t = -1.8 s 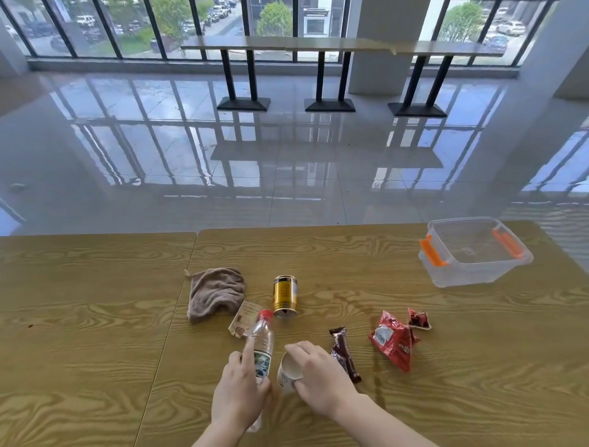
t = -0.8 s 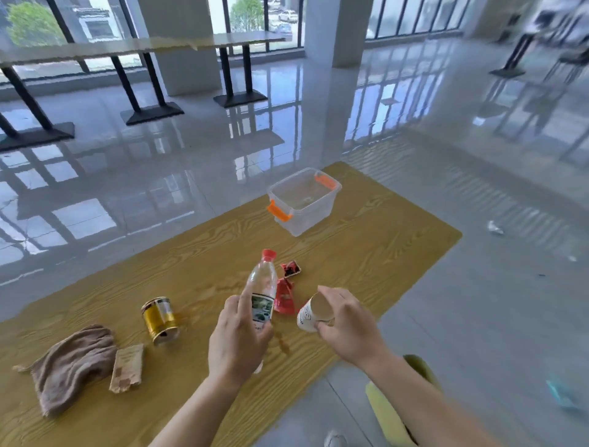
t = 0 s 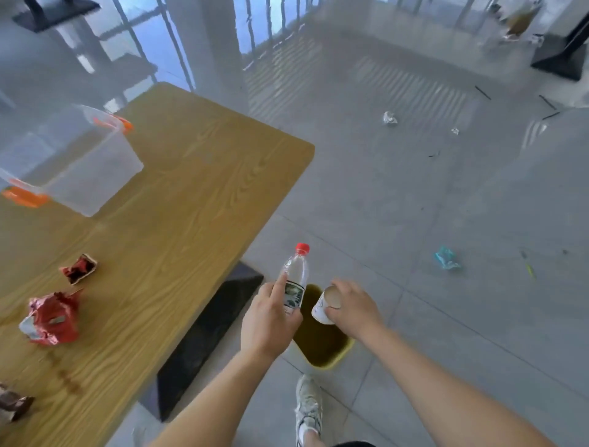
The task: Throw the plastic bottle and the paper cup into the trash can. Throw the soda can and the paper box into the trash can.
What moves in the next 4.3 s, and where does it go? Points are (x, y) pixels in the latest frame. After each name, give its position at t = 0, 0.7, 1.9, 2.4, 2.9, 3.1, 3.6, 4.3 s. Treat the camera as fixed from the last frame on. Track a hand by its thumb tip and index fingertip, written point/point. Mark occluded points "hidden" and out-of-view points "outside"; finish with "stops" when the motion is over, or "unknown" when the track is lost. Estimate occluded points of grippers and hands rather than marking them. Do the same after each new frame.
clear plastic bottle with red cap: (292, 290) (300, 323) (312, 328) stops
white paper cup: (327, 305) (319, 323) hidden hidden hidden hidden hidden hidden
left hand: (302, 303)/(284, 267) (307, 317)/(300, 304) (303, 308)/(302, 299) (297, 309)/(296, 289) (199, 314)/(188, 283) (114, 340)/(92, 307) outside outside
right hand: (326, 307)/(332, 282) (321, 325)/(324, 311) (324, 319)/(325, 305) (320, 309)/(323, 288) (244, 292)/(243, 259) (167, 303)/(158, 263) outside outside

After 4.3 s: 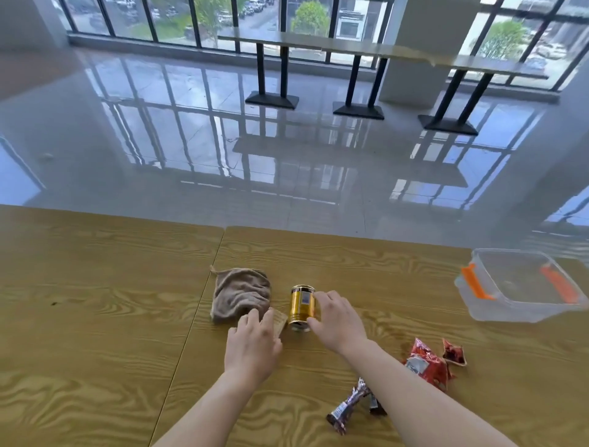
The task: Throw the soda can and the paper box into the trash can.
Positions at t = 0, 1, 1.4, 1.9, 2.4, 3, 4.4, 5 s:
gold soda can: (301, 307) (306, 309) (323, 319) (400, 365) outside outside outside outside
small beige paper box: (274, 323) (273, 325) (284, 312) (352, 335) outside outside outside outside
left hand: (280, 333)/(270, 306) (276, 335)/(272, 314) (282, 329)/(284, 308) (351, 361)/(356, 334) outside outside outside outside
right hand: (308, 317)/(313, 295) (298, 306)/(308, 288) (315, 318)/(329, 294) (393, 368)/(416, 338) outside outside outside outside

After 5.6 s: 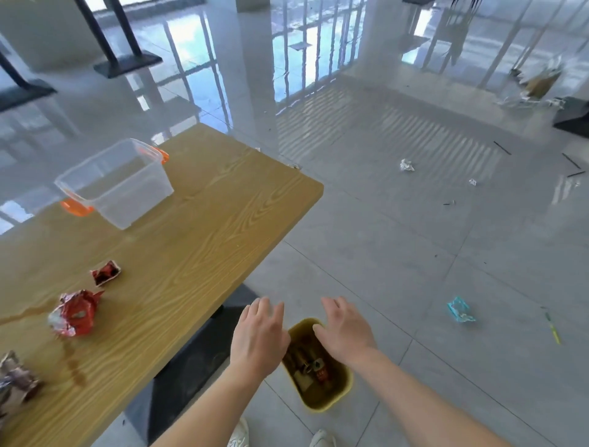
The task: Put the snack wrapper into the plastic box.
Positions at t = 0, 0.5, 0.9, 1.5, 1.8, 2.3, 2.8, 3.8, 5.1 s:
clear plastic box with orange latches: (118, 182) (118, 182) (118, 182) (118, 182) (118, 182) (118, 182) (113, 181) outside outside
crumpled silver-brown candy wrapper: (7, 394) (7, 394) (7, 394) (7, 394) (7, 394) (7, 394) (7, 394) (7, 394) outside
left hand: (283, 326)/(282, 307) (156, 355)/(143, 324) outside outside (0, 357)/outside (65, 219)/(51, 215) (79, 197)/(75, 194) outside outside
right hand: (316, 320)/(322, 304) (193, 317)/(199, 281) (36, 375)/(46, 330) outside (59, 271)/(67, 248) (126, 179)/(132, 163) (145, 167)/(152, 156) outside (2, 403)/outside

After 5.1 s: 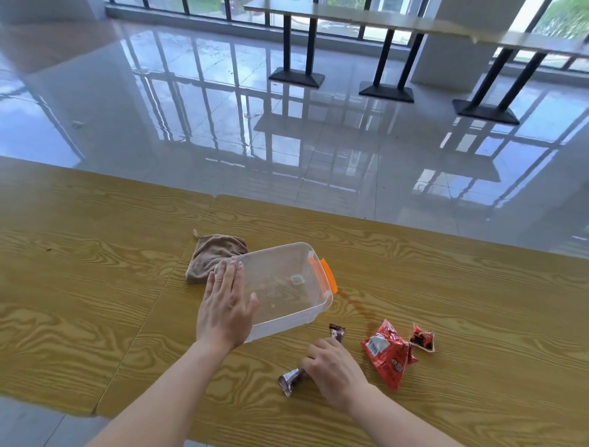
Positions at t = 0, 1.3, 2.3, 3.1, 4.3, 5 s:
crumpled silver-brown candy wrapper: (296, 377) (290, 305) stops
dark brown candy bar wrapper: (337, 335) (332, 349) (272, 282) (293, 290) stops
large red snack bag: (388, 353) (388, 353) (388, 353) (385, 356) (354, 292) (273, 283)
left hand: (252, 292)/(235, 262) (278, 308)/(239, 261) (278, 306)/(239, 262) (278, 305)/(247, 259) (273, 305)/(247, 260) (273, 305)/(246, 261)
right hand: (322, 373)/(315, 378) (333, 358)/(334, 343) (295, 285)/(281, 283) (371, 339)/(377, 315) (352, 294)/(348, 274) (274, 283)/(269, 268)

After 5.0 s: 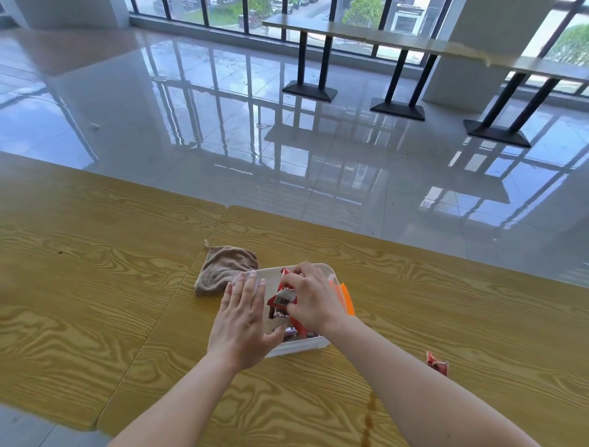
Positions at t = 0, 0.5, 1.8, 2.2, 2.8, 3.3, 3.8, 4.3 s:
clear plastic box with orange latches: (292, 309) (292, 309) (292, 309) (292, 309) (292, 309) (288, 310) (299, 304) (392, 300)
large red snack bag: (287, 302) (292, 318) stops
small red snack wrapper: (436, 364) (436, 364) (362, 295) (310, 307) (323, 314) stops
left hand: (285, 324)/(260, 277) (284, 326)/(260, 279) (283, 323)/(261, 277) (283, 322)/(260, 277) (277, 320)/(260, 277) (246, 307)/(232, 284) (250, 296)/(244, 306) (354, 278)/(351, 284)
right hand: (287, 302)/(283, 286) (321, 303)/(318, 290) (356, 301)/(351, 291) (317, 301)/(306, 297) (338, 298)/(331, 282) (335, 282)/(339, 301) (352, 285)/(357, 304) (458, 307)/(454, 300)

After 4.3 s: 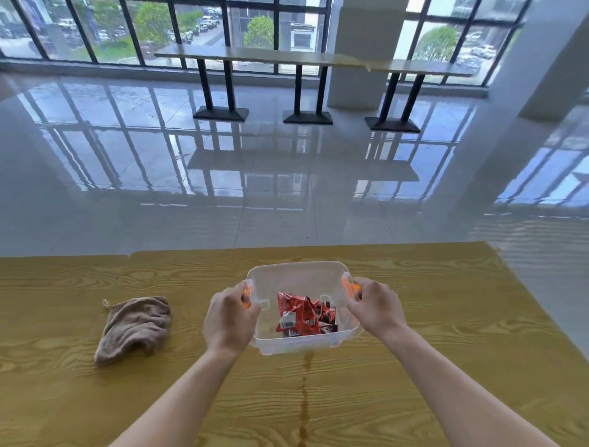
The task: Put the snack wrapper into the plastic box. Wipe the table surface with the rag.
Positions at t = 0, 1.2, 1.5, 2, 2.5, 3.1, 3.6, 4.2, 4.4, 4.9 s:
clear plastic box with orange latches: (302, 306) (401, 268) stops
gray-brown rag: (134, 327) (134, 327) (134, 327) (134, 327) (134, 327) (134, 327) (162, 329) (232, 432) outside outside
left hand: (252, 299)/(249, 306) (370, 255)/(369, 257) (371, 256)/(366, 254) (362, 266)/(345, 238) (264, 326)/(242, 293) (138, 405)/(122, 374) (138, 422)/(125, 392) (175, 423)/(176, 389) (198, 433)/(193, 392) (203, 437)/(193, 393)
right hand: (351, 296)/(347, 290) (444, 246)/(448, 263) (445, 248)/(446, 263) (422, 261)/(420, 253) (325, 309)/(326, 283) (163, 353)/(165, 325) (156, 349)/(149, 344) outside/(211, 420) outside outside

